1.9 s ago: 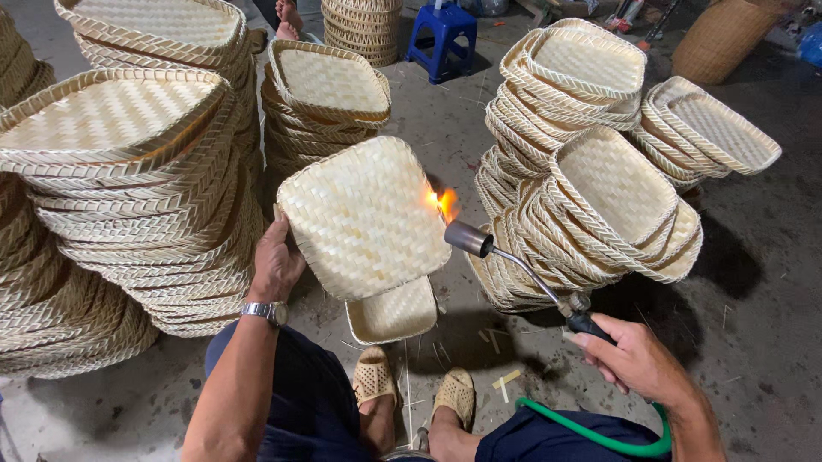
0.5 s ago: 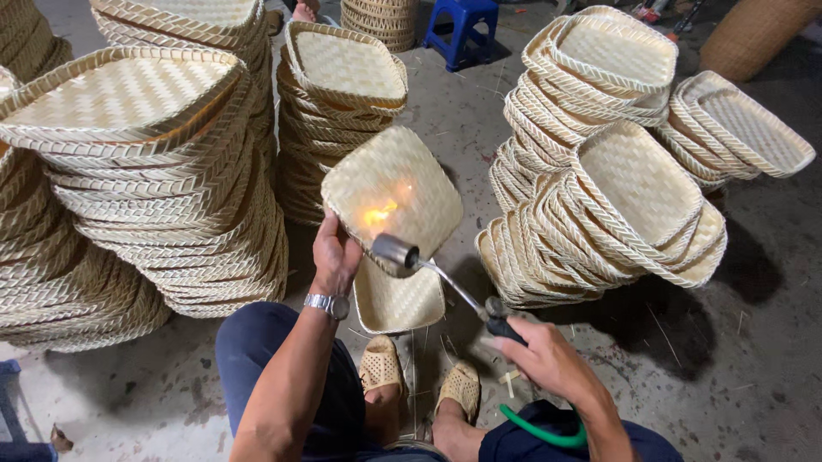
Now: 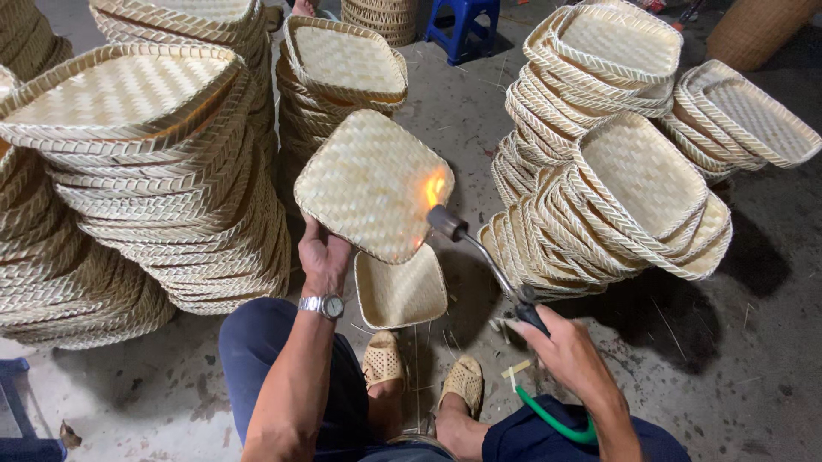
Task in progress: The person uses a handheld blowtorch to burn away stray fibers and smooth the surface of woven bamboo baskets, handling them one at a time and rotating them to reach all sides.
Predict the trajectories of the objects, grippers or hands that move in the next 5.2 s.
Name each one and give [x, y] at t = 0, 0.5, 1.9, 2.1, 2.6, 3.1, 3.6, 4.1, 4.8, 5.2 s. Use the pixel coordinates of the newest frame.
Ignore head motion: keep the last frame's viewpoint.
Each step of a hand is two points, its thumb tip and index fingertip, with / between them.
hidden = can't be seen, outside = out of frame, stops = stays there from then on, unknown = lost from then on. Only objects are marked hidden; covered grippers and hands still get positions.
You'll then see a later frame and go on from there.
blowtorch with green hose: [500, 277] [496, 286] [596, 241] [587, 239] [557, 254] [537, 251] [526, 257] [487, 292] [536, 268] [549, 266]
square woven bamboo basket: [374, 184] [374, 163] [401, 173] [393, 98] [334, 42] stops
square woven bamboo basket: [401, 287] [401, 287] [401, 287] [401, 287] [401, 287] [401, 287] [407, 285] [392, 196] [401, 175] [409, 171]
left hand: [307, 211]/[321, 193] [301, 196]/[317, 177] [415, 214]/[423, 203] [394, 148]/[418, 149] [336, 94]/[333, 83] [374, 252]/[341, 242] [385, 306]/[373, 307] [394, 254]/[386, 259] [386, 238]/[381, 234] [373, 220]/[372, 211]
right hand: [517, 324]/[523, 321] [519, 342]/[520, 346] [588, 295]/[584, 306] [578, 296]/[581, 310] [552, 295]/[555, 303] [538, 297]/[541, 301] [528, 302]/[530, 301] [514, 337]/[519, 344] [545, 322]/[548, 332] [558, 315]/[561, 323]

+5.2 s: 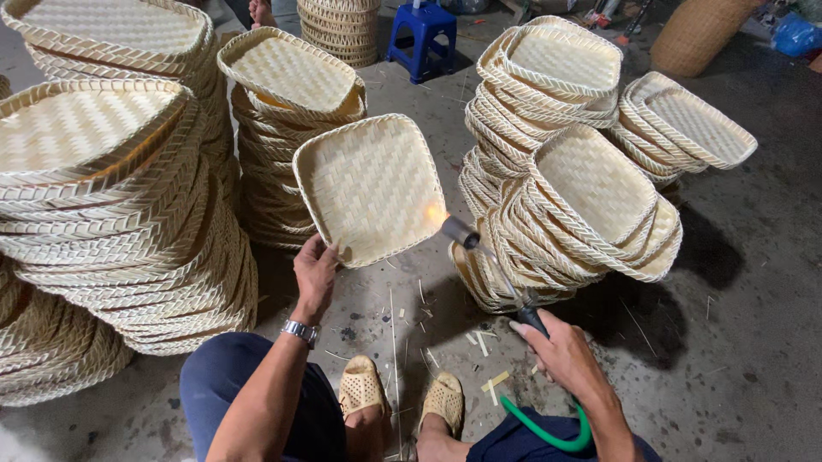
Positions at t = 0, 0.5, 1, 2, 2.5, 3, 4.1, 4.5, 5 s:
blowtorch with green hose: [507, 280] [513, 273] [524, 253] [518, 251] [495, 252] [513, 303] [528, 225] [521, 224] [442, 307]
square woven bamboo basket: [370, 190] [383, 202] [394, 216] [405, 240] [406, 241] [403, 229] [430, 294] [429, 325] [390, 240]
left hand: [335, 242]/[334, 232] [330, 235]/[331, 222] [335, 238]/[334, 225] [345, 248]/[350, 225] [350, 250]/[351, 231] [350, 266]/[352, 255] [368, 317]/[362, 306] [349, 286]/[367, 298] [320, 250]/[336, 250]
right hand: [518, 328]/[523, 336] [526, 320]/[529, 328] [536, 304]/[538, 314] [528, 294]/[532, 310] [510, 302]/[511, 314] [519, 353]/[516, 365] [504, 291]/[515, 295] [507, 290]/[516, 293] [464, 364]/[466, 374]

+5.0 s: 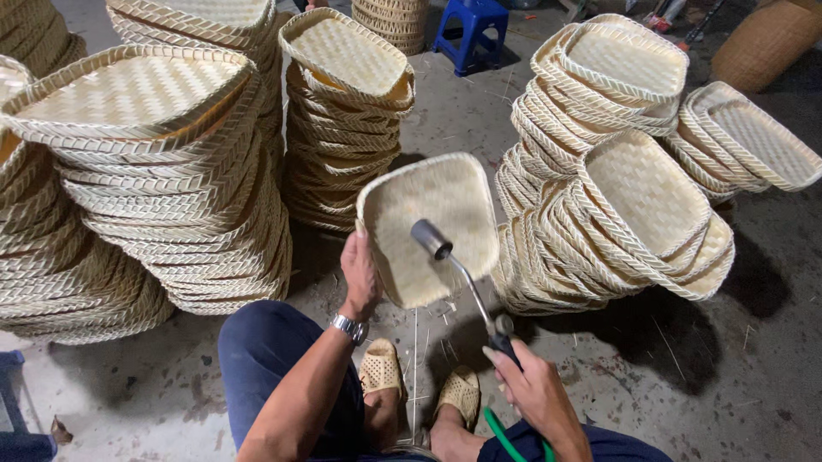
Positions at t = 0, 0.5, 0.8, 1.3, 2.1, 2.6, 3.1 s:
blowtorch with green hose: [478, 299] [491, 309] [507, 288] [503, 259] [515, 294] [529, 286] [516, 258]
square woven bamboo basket: [428, 230] [382, 175] [385, 180] [400, 195] [389, 189] [394, 198] [426, 232]
left hand: [361, 232]/[376, 233] [317, 204]/[336, 208] [320, 207]/[338, 210] [337, 216]/[353, 217] [319, 202]/[335, 210] [324, 191]/[336, 209] [361, 212]/[375, 217]
right hand: [496, 357]/[496, 368] [508, 370]/[502, 368] [516, 346]/[518, 351] [513, 312]/[515, 316] [536, 344]/[541, 362] [544, 332]/[545, 346] [528, 311]/[525, 315]

